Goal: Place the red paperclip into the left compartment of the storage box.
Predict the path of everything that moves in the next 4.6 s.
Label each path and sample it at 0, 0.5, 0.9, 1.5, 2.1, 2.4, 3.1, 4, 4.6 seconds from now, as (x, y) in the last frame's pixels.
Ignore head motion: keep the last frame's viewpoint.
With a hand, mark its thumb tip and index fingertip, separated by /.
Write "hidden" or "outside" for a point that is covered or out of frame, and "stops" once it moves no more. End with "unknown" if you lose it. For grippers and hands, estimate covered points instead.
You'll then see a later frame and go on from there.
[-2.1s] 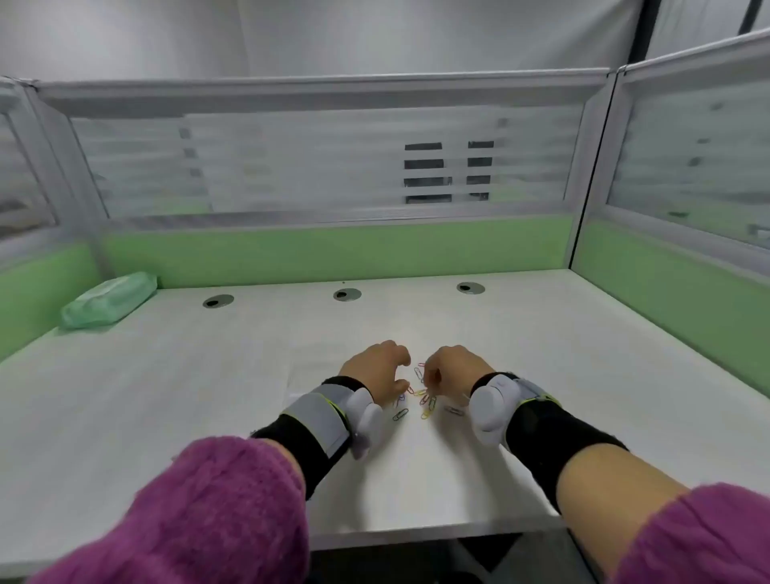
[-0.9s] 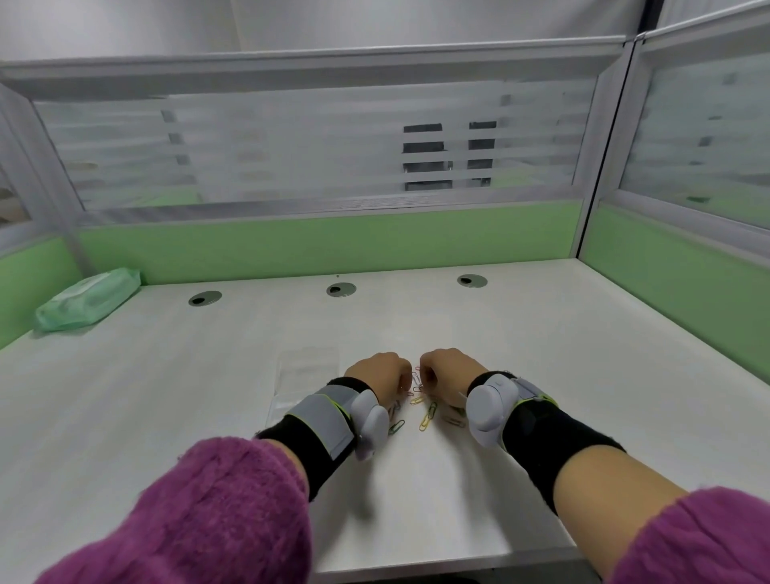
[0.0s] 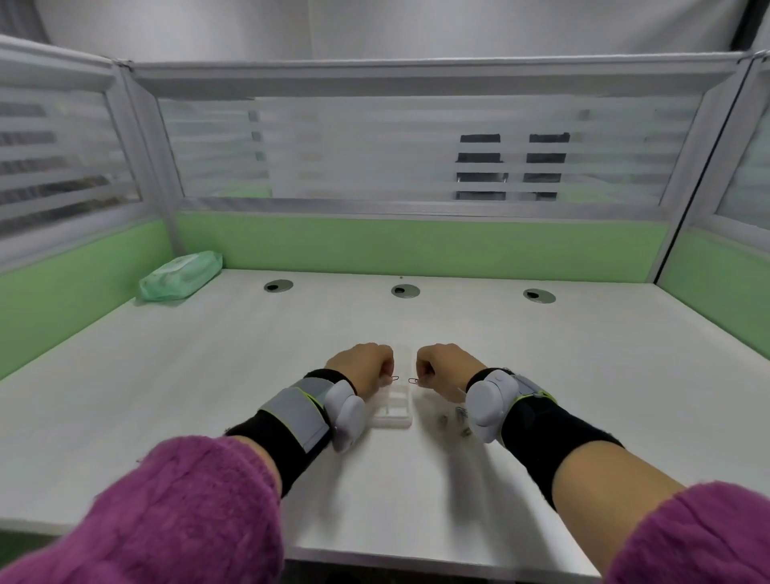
red paperclip: (393, 378) (373, 385) (357, 390) stops
red paperclip: (413, 380) (384, 386) (359, 393) stops
pink paperclip: hidden hidden hidden hidden hidden (518, 395) (525, 397) (495, 379) (425, 380)
left hand: (384, 372)/(387, 373) (361, 383)/(354, 384) (336, 379)/(337, 380) (390, 372)/(390, 371) (489, 384)/(488, 380) (493, 389)/(495, 386) (503, 392)/(503, 392) (471, 377)/(472, 378) (391, 374)/(388, 374)
right hand: (422, 373)/(421, 376) (396, 377)/(393, 379) (368, 377)/(367, 378) (416, 375)/(415, 377) (524, 387)/(521, 384) (522, 391)/(527, 392) (528, 392)/(534, 392) (502, 380)/(508, 379) (429, 378)/(442, 381)

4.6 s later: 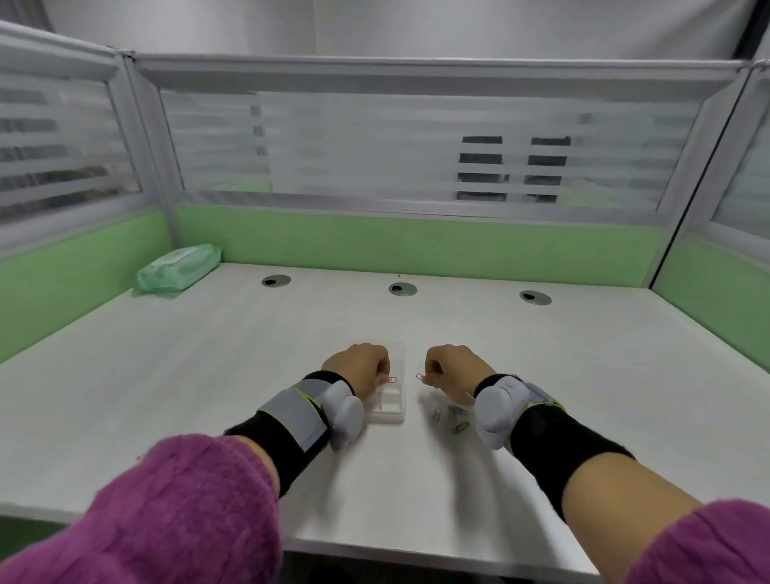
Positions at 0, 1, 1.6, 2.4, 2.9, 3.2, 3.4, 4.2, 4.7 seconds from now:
pink paperclip: (391, 379) (355, 385) hidden hidden hidden hidden hidden hidden hidden
pink paperclip: (420, 377) (367, 386) hidden hidden hidden hidden hidden hidden hidden
pink paperclip: (486, 376) (486, 376) (486, 376) (486, 376) (487, 378) (500, 380) (507, 386) (484, 382) (469, 380)
blue paperclip: hidden hidden hidden (485, 392) (485, 392) hidden hidden hidden (456, 379)
left hand: (386, 370)/(383, 370) (347, 377)/(349, 376) (399, 372)/(403, 368) (463, 376)/(466, 373) (465, 382)/(466, 379) (486, 381)/(484, 376) (491, 382)/(488, 378) (492, 389)/(487, 384) (453, 369)/(448, 369)
right hand: (424, 374)/(436, 377) (373, 374)/(373, 381) (428, 370)/(428, 372) (488, 372)/(488, 370) (496, 373)/(493, 372) (504, 375)/(507, 376) (516, 382)/(513, 383) (527, 389)/(519, 387) (475, 374)/(479, 374)

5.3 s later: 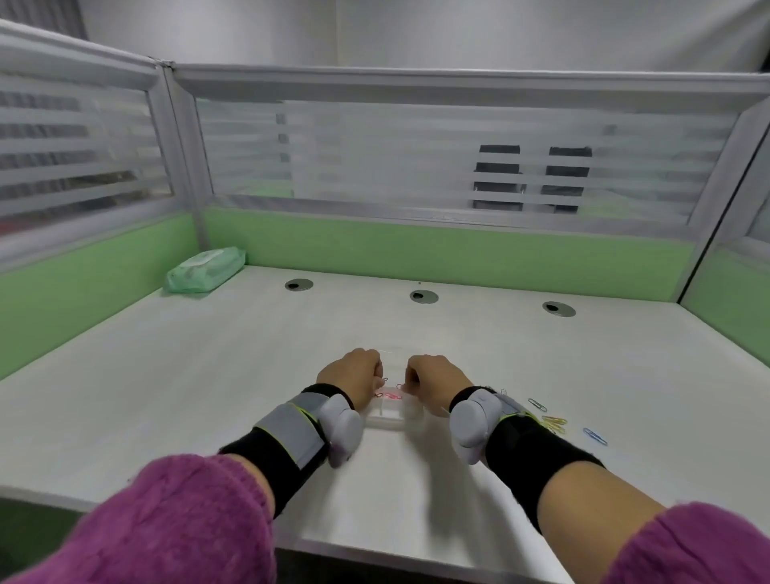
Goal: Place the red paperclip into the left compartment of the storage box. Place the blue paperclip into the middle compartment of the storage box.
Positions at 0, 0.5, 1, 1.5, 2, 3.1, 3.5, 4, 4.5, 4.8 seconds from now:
blue paperclip: (385, 380) (384, 384) (420, 393) (416, 395) (413, 398) (413, 398) (413, 398) (413, 398) hidden hidden
blue paperclip: (488, 422) (488, 422) (488, 422) (488, 422) (488, 422) hidden hidden hidden (482, 399) (438, 391)
blue paperclip: (594, 436) (594, 436) (594, 436) hidden hidden hidden (593, 434) (569, 428) (512, 400) (475, 396)
left hand: (377, 374)/(375, 374) (378, 379)/(376, 379) (410, 384)/(411, 386) (448, 386)/(446, 386) (480, 411)/(484, 409) (532, 404)/(536, 405) (548, 410)/(555, 412) (531, 409)/(538, 412) (475, 388)/(474, 388) (431, 382)/(429, 382)
right hand: (406, 382)/(410, 386) (398, 386)/(403, 387) (437, 383)/(440, 385) (467, 390)/(470, 392) (517, 408)/(516, 407) (584, 416)/(578, 416) (594, 425)/(599, 424) (578, 421)/(573, 425) (521, 395)/(514, 402) (486, 388)/(487, 396)

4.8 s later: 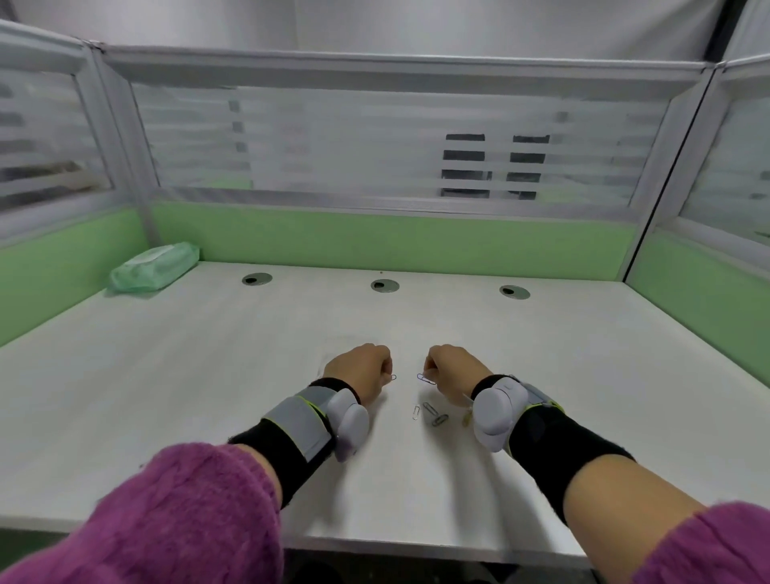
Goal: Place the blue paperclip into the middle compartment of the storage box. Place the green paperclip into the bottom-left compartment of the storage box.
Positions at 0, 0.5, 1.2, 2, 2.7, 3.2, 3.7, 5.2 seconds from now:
blue paperclip: (392, 377) (375, 381) (347, 383) hidden hidden hidden hidden hidden
blue paperclip: (426, 379) (407, 379) (359, 382) stops
green paperclip: (439, 420) (439, 420) (439, 420) (439, 420) (439, 420) (436, 418) hidden (441, 383)
green paperclip: hidden hidden hidden hidden hidden hidden (476, 408) (452, 381)
left hand: (386, 369)/(384, 369) (365, 372)/(367, 374) (335, 374)/(340, 372) (369, 374)/(374, 372) (419, 404)/(422, 397) (421, 404)/(427, 399) (458, 393)/(460, 389) (427, 381)/(434, 381)
right hand: (439, 371)/(437, 378) (418, 371)/(418, 381) (367, 375)/(367, 383) (414, 370)/(407, 375) (443, 411)/(442, 402) (453, 405)/(446, 411) (500, 384)/(492, 385) (464, 377)/(462, 378)

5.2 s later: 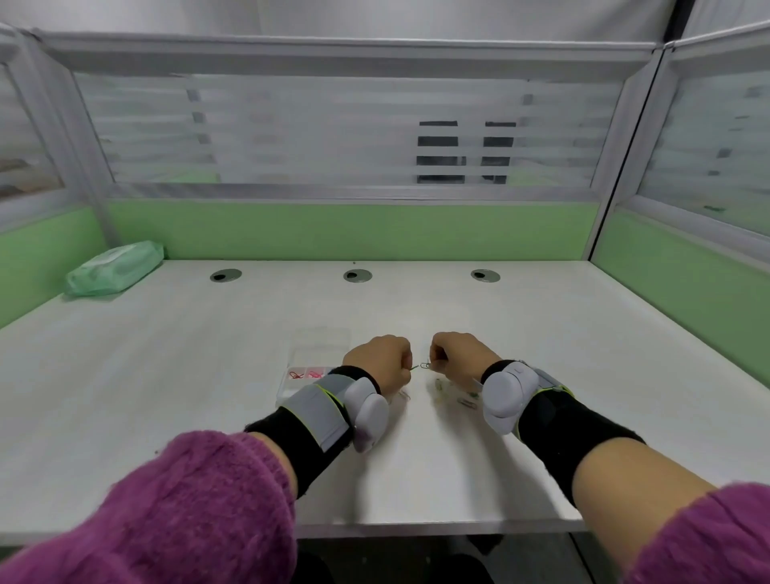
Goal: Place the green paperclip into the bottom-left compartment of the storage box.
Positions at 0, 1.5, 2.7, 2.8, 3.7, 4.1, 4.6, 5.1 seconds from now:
green paperclip: (414, 367) (293, 388) stops
green paperclip: (425, 365) (304, 377) (297, 386) stops
left hand: (400, 366)/(408, 366) (274, 381)/(283, 380) (414, 376)/(423, 373) (427, 379)/(435, 376) (443, 370)/(449, 367) (443, 372)/(452, 370) (443, 372)/(451, 370) (442, 366)/(450, 365)
right hand: (437, 360)/(434, 362) (320, 368)/(311, 375) (461, 372)/(455, 370) (473, 375)/(467, 374) (477, 381)/(472, 382) (483, 383)/(474, 387) (483, 382)/(477, 384) (485, 373)/(476, 375)

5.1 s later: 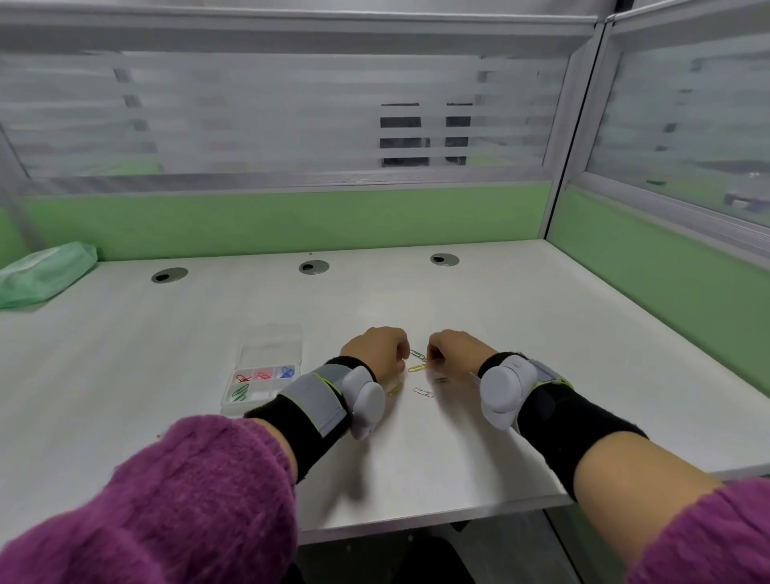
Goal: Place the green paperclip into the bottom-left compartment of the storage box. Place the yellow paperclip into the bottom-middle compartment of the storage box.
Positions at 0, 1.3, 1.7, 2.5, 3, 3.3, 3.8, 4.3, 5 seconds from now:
green paperclip: hidden (346, 352) (260, 373) (242, 391) hidden hidden hidden hidden hidden
green paperclip: (419, 355) (380, 355) (305, 371) (250, 378) (239, 388) (240, 396) (244, 404) stops
left hand: (395, 356)/(405, 354) (335, 346)/(339, 346) (243, 370)/(252, 370) (222, 385)/(232, 383) (208, 392)/(219, 388) (211, 391)/(226, 389) (215, 396)/(226, 395) (236, 382)/(245, 379) (376, 391)/(368, 370)
right hand: (440, 359)/(431, 362) (378, 341)/(377, 343) (303, 355)/(303, 355) (259, 366)/(257, 365) (254, 371)/(248, 372) (258, 378)/(251, 380) (248, 380)/(253, 385) (279, 372)/(274, 377) (406, 370)/(400, 363)

